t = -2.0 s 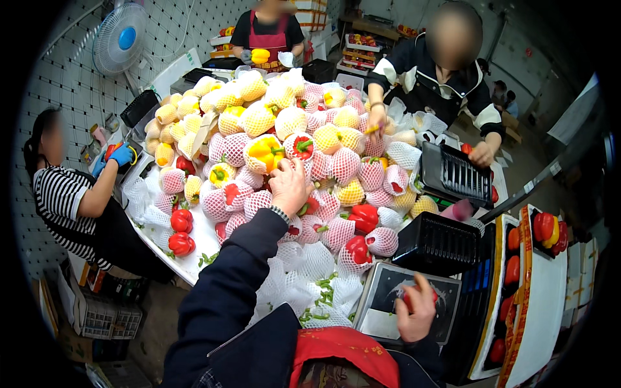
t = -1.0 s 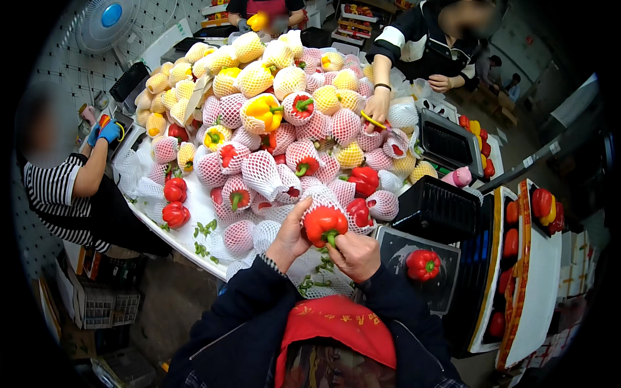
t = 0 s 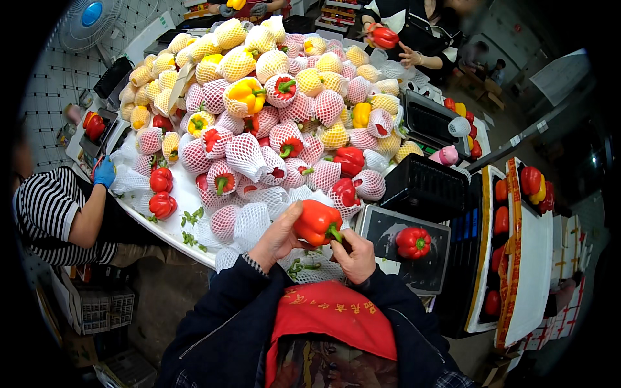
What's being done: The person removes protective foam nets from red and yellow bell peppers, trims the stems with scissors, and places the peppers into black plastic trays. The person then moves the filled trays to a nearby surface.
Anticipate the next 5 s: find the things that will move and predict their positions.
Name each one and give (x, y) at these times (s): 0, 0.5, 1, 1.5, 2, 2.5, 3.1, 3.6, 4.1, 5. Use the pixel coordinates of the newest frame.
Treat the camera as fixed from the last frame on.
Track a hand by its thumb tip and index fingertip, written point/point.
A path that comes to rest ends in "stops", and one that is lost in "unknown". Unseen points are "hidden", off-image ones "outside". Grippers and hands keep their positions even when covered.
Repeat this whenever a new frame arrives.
orange-red bell pepper: (317, 222) (313, 233) (316, 233) (385, 231) (393, 234) stops
large yellow bell pepper: (244, 97) (244, 97) (244, 97) (244, 97) (244, 97) (244, 97) (251, 95) (289, 168) (314, 214) (296, 204)
white foam net: (230, 101) (230, 101) (230, 101) (230, 101) (230, 101) (230, 101) (268, 126) (308, 153) (335, 198) (303, 245)
left hand: (298, 204)/(313, 205) (312, 227)/(315, 215) (311, 218)/(315, 216) (326, 228)/(329, 224) (230, 158)/(225, 152) (205, 119)/(200, 124) (255, 118)/(257, 80) (296, 200)/(266, 137) (321, 247)/(298, 180) (266, 200)/(311, 200)
right hand: (333, 242)/(336, 240) (328, 248)/(331, 248) (330, 252)/(342, 224) (382, 246)/(385, 216) (363, 249)/(365, 231) (323, 253)/(322, 243) (324, 256)/(322, 247) (323, 208)/(330, 185) (343, 205)/(337, 188) (319, 256)/(320, 251)

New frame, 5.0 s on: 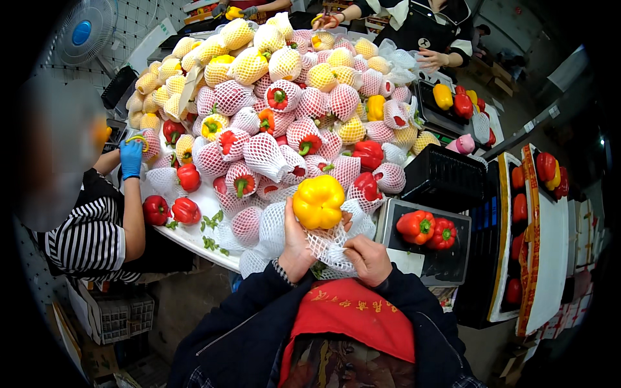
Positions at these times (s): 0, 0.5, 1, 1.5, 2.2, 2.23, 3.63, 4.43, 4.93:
large yellow bell pepper: (319, 202) (340, 228) (330, 238) (333, 243) (319, 214) (319, 213) (341, 230) (402, 250) (472, 258)
white foam net: (328, 242) (314, 256) (302, 258) (303, 261) (300, 248) (301, 248) (313, 264) (340, 221) (340, 221)
left hand: (288, 200)/(334, 196) (337, 247)/(333, 198) (309, 215)/(335, 213) (328, 231)/(338, 219) (294, 199)/(324, 202) (293, 198)/(324, 201) (315, 209)/(348, 222) (340, 219)/(332, 189) (333, 225)/(330, 201)
right hand: (346, 253)/(346, 248) (364, 224)/(366, 221) (353, 248)/(354, 242) (350, 250)/(350, 248) (361, 237)/(362, 225) (358, 238)/(362, 224) (374, 216)/(366, 208) (429, 243)/(392, 229) (456, 264)/(484, 247)

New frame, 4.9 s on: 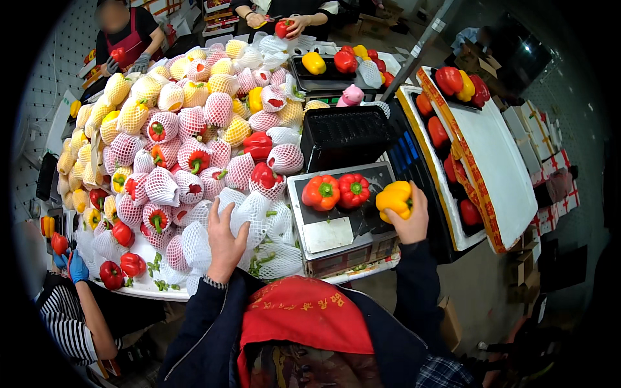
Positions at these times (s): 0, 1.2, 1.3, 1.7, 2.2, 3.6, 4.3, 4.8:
orange-red bell pepper: (321, 193) (321, 193) (321, 193) (321, 193) (317, 195) (246, 232) (239, 241) (245, 246)
large yellow bell pepper: (395, 201) (389, 203) (389, 203) (389, 203) (389, 203) (389, 203) (384, 201) (361, 227)
black plastic tray: (347, 132) (347, 132) (342, 131) (344, 131) (265, 190) (281, 204) (275, 213) (277, 224)
left hand: (245, 226)/(231, 205) (241, 240)/(228, 225) (242, 239)/(229, 223) (245, 233)/(233, 216) (237, 223)/(236, 208) (218, 240)/(240, 224) (221, 247)/(232, 229) (231, 249)/(241, 238)
right hand: (387, 213)/(410, 184) (354, 142)/(355, 141) (354, 142)/(354, 140) (361, 128)/(360, 128) (319, 202)/(319, 179) (256, 263)/(243, 236) (383, 214)/(394, 188) (365, 238)/(376, 207)

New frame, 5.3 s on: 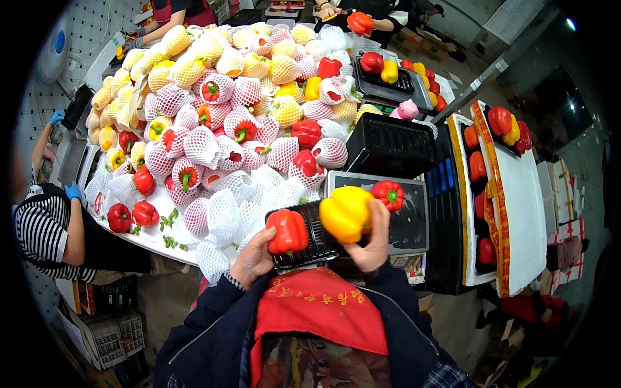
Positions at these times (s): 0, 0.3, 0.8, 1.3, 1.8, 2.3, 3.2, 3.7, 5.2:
red bell pepper with green stem: (387, 196) (387, 196) (385, 198) (388, 194) (356, 207) (349, 210) (421, 205) (543, 189) (536, 173)
orange-red bell pepper: (286, 232) (280, 229) (276, 235) (278, 234) (283, 231) (276, 230) (335, 194) (504, 165) (509, 159)
large yellow bell pepper: (346, 213) (322, 221) (319, 231) (318, 226) (323, 223) (314, 225) (384, 206) (528, 181) (525, 169)
black plastic tray: (312, 235) (313, 226) (321, 226) (318, 223) (318, 228) (314, 228) (387, 211) (519, 191) (518, 183)
left hand: (272, 228)/(285, 220) (265, 227)/(278, 217) (258, 236)/(272, 226) (261, 235)/(273, 225) (269, 228)/(284, 222) (269, 229)/(277, 222) (325, 192)/(330, 180) (519, 158)/(498, 155) (387, 242)/(384, 232)
right hand: (345, 240)/(368, 202) (334, 255)/(340, 222) (381, 215)/(395, 193) (382, 198)/(397, 179) (365, 208)/(372, 197) (354, 205)/(358, 192) (427, 211)/(440, 190) (551, 187)/(545, 183) (487, 164)/(483, 157)

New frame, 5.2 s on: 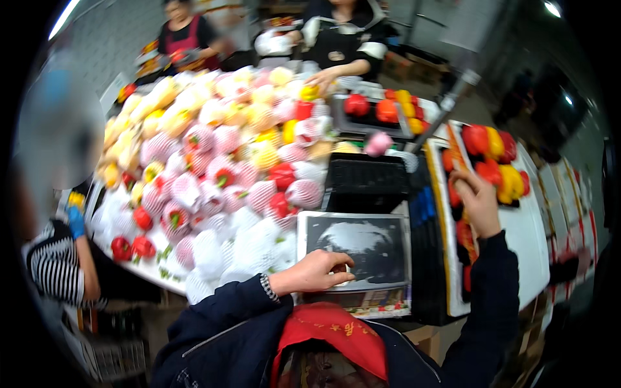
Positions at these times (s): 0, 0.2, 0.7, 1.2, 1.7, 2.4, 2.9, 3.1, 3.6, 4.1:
bright red bell pepper: (187, 192) (187, 192) (187, 192) (187, 192) (187, 193) (223, 207) (251, 242) (252, 236) (342, 231) (336, 229)
white foam net: (187, 192) (187, 192) (187, 192) (187, 192) (186, 195) (198, 232) (183, 237) (183, 237) (183, 237) hidden
left hand: (350, 277)/(351, 266) (292, 277)/(292, 271) (256, 278)/(257, 272) (244, 264)/(248, 258) (189, 215)/(202, 211) (223, 238)/(223, 224) (241, 243)/(234, 223) (239, 228)/(257, 225) (232, 217)/(222, 198) (208, 202)/(203, 187)
right hand: (456, 185)/(453, 179) (344, 217)/(342, 209) (278, 220)/(282, 198) (218, 212)/(210, 183) (206, 206)/(194, 193) (221, 204)/(227, 189) (256, 228)/(256, 223) (255, 248)/(266, 219) (335, 240)/(350, 215) (306, 242)/(306, 218)

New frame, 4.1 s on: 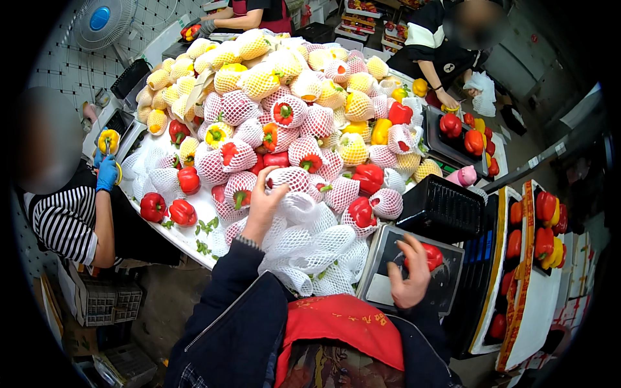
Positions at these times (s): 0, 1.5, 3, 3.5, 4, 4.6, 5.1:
dark red bell pepper: (288, 181) (353, 224) (326, 264) (337, 266) (444, 286) (439, 283) (445, 280)
white foam net: (290, 186) (276, 242) (270, 235) stops
left hand: (285, 188)/(281, 169) (269, 229)/(268, 216) (326, 267)/(325, 237) (345, 271)/(338, 242) (318, 261)/(314, 231) (320, 279)/(317, 253) (321, 267)/(321, 252)
right hand: (392, 264)/(402, 242) (378, 223)/(362, 212) (333, 263)/(339, 262) (334, 288)/(346, 245) (425, 293)/(462, 278) (431, 293)/(450, 281) (325, 185)/(326, 174)

